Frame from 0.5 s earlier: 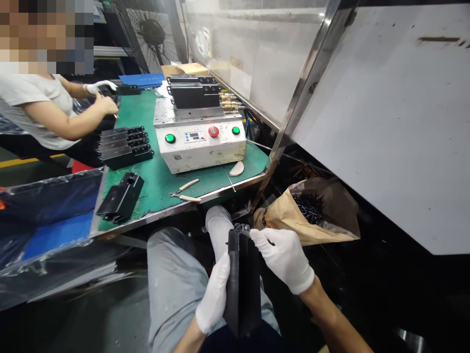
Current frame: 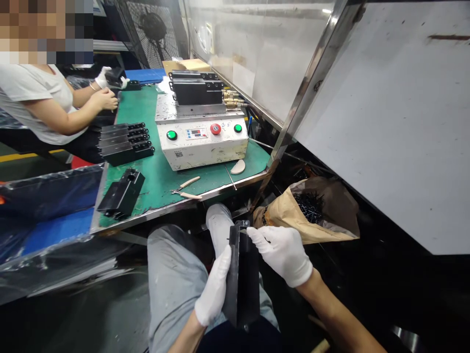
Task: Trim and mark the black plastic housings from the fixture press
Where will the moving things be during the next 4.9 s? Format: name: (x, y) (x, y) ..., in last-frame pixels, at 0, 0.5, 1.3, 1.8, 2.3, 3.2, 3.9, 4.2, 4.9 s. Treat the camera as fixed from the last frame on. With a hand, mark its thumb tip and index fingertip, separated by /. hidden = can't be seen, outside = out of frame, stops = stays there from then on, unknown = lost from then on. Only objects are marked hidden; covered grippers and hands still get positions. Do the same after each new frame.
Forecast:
black plastic housing: (242, 275) (245, 253) (251, 225) (243, 223) (241, 232) (237, 252) (148, 183) stops
black plastic housing: (122, 193) (122, 193) (122, 193) (122, 193) (122, 193) (122, 193) (125, 180) (117, 189) (143, 226)
trimming knife: (258, 235) (253, 253) (278, 252) (263, 266) (263, 260) (269, 233) (240, 239) (226, 235) (190, 258)
left hand: (228, 247)/(237, 238) (233, 225)/(240, 221) (235, 213)/(235, 205) (228, 217)/(228, 208) unknown
right hand: (251, 230)/(256, 244) (250, 249)/(260, 261) (284, 250)/(282, 273) (267, 260)/(261, 289) (260, 257)/(272, 268) (271, 224)/(266, 232) (244, 240)/(237, 240) (227, 241)/(223, 240) (197, 254)/(187, 257)

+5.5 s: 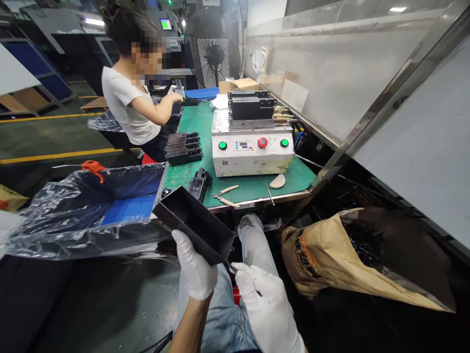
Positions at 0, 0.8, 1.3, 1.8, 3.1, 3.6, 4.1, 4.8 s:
black plastic housing: (194, 226) (209, 226) (224, 228) (239, 236) (276, 293) (277, 297) (272, 293) (269, 289)
trimming knife: (234, 271) (253, 258) (268, 267) (282, 274) (306, 260) (293, 265) (282, 259) (282, 259)
left hand: (173, 229)/(183, 213) (190, 229)/(197, 213) (203, 226)/(216, 213) (222, 223)/(238, 221) (271, 266)/(284, 276) (263, 267)/(271, 266) (262, 269)/(267, 259) (264, 276)/(259, 260)
right hand: (241, 269)/(229, 274) (257, 257)/(249, 270) (276, 268)/(264, 269) (289, 274)/(276, 269) (310, 257)/(307, 267) (299, 269)/(286, 275) (287, 262)/(276, 271) (287, 262)/(276, 279)

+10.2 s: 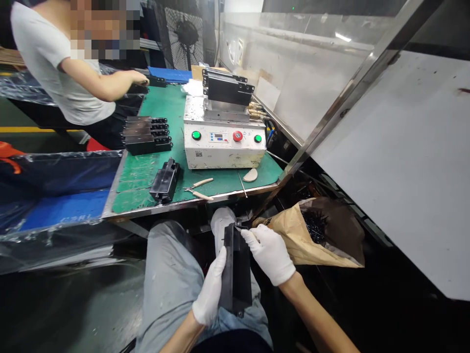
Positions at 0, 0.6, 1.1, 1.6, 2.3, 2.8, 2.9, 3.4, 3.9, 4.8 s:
black plastic housing: (236, 268) (205, 267) (179, 267) (194, 277) (202, 279) (205, 280) (205, 280) (204, 280) (202, 283) (182, 235)
trimming knife: (244, 230) (221, 175) (227, 182) stops
blue marker pen: hidden hidden (276, 130) (225, 209) (221, 214) (221, 225) (218, 230) (221, 240) (218, 250) (207, 299)
right hand: (244, 230)/(250, 243) (225, 166)/(229, 167) (270, 125)/(271, 139) (207, 201)/(211, 217) (202, 206)/(206, 223) (203, 219)/(205, 234) (200, 225)/(204, 240) (201, 237)/(204, 249) (199, 244)/(203, 257) (200, 290)/(185, 287)

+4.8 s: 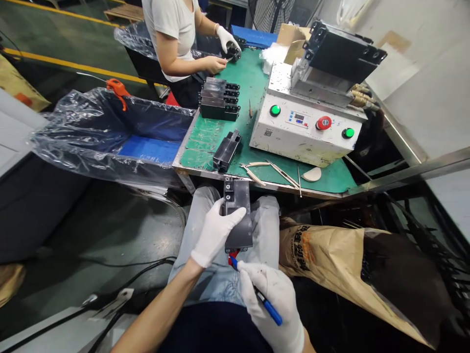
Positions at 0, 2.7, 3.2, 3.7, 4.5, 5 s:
black plastic housing: (238, 214) hidden hidden hidden (225, 107) (229, 112)
blue marker pen: (256, 291) (296, 225) (292, 219) (306, 220) (310, 242) (311, 246)
right hand: (248, 276)/(237, 268) (287, 216)/(275, 218) (284, 209)/(269, 212) (299, 209)/(285, 214) (308, 231)/(293, 234) (308, 234)/(291, 236)

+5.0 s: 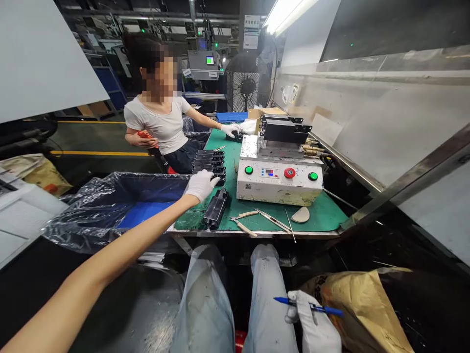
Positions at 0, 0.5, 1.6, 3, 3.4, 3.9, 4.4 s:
black plastic housing: (216, 208) (207, 231) (200, 254) (177, 301) (174, 352) hidden hidden
blue marker pen: (308, 306) hidden outside (261, 314) (254, 272) (258, 274) (272, 269)
left hand: (220, 182)/(215, 179) (213, 221)/(215, 216) (185, 244)/(207, 241) (196, 280)/(213, 276) (214, 312)/(237, 301) unknown

